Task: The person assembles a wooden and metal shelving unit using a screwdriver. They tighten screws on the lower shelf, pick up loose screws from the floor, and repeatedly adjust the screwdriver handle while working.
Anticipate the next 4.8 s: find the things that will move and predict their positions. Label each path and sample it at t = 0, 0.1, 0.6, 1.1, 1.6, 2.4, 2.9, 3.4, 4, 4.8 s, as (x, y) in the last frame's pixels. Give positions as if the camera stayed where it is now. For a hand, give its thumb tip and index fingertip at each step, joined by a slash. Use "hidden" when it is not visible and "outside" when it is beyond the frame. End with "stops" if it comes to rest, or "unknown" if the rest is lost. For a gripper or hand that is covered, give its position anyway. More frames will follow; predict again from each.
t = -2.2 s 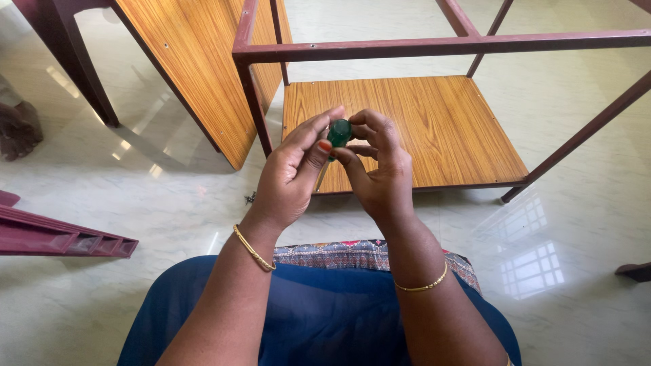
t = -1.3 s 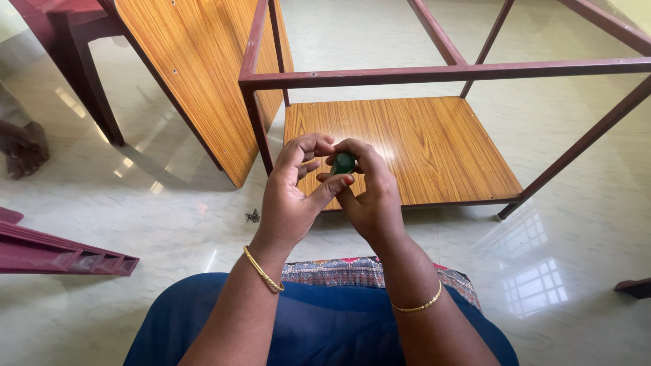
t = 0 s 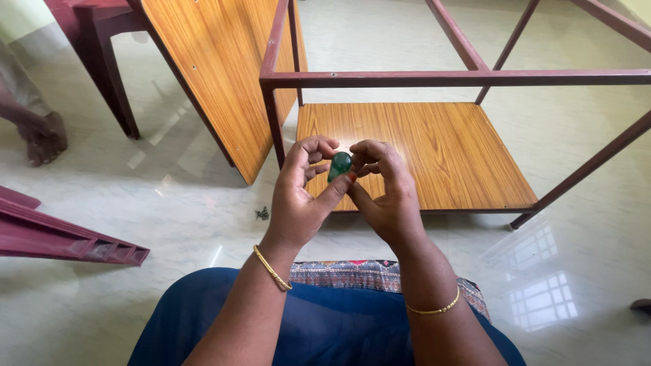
green-handled screwdriver: (339, 168) (339, 169) (347, 166) (346, 177) (358, 165) (335, 174) (335, 177) (320, 192) (228, 178) (328, 177)
left hand: (351, 176)/(331, 153) (352, 177)/(332, 155) (358, 176)/(342, 170) (347, 169)/(338, 154) (351, 178)/(349, 151) (347, 193)/(356, 177) (347, 196)/(352, 177) (346, 204)/(348, 184) (201, 165)/(269, 150) (333, 183)/(339, 172)
right hand: (344, 180)/(356, 150) (344, 181)/(356, 151) (357, 175)/(363, 166) (338, 190)/(338, 160) (350, 171)/(363, 148) (331, 193)/(338, 154) (337, 192)/(339, 159) (320, 208)/(323, 169) (272, 234)/(279, 162) (328, 204)/(330, 154)

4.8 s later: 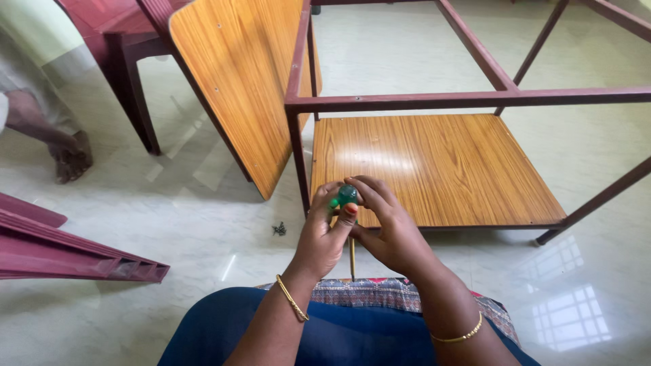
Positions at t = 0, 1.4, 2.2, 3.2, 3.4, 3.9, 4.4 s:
green-handled screwdriver: (348, 201) (368, 201) (372, 203) stops
left hand: (354, 209)/(358, 196) (372, 210)/(369, 181) (371, 215)/(374, 185) (379, 218)/(387, 187) stops
right hand: (348, 229)/(349, 178) (363, 218)/(363, 193) (366, 217)/(367, 196) (374, 213)/(373, 201) stops

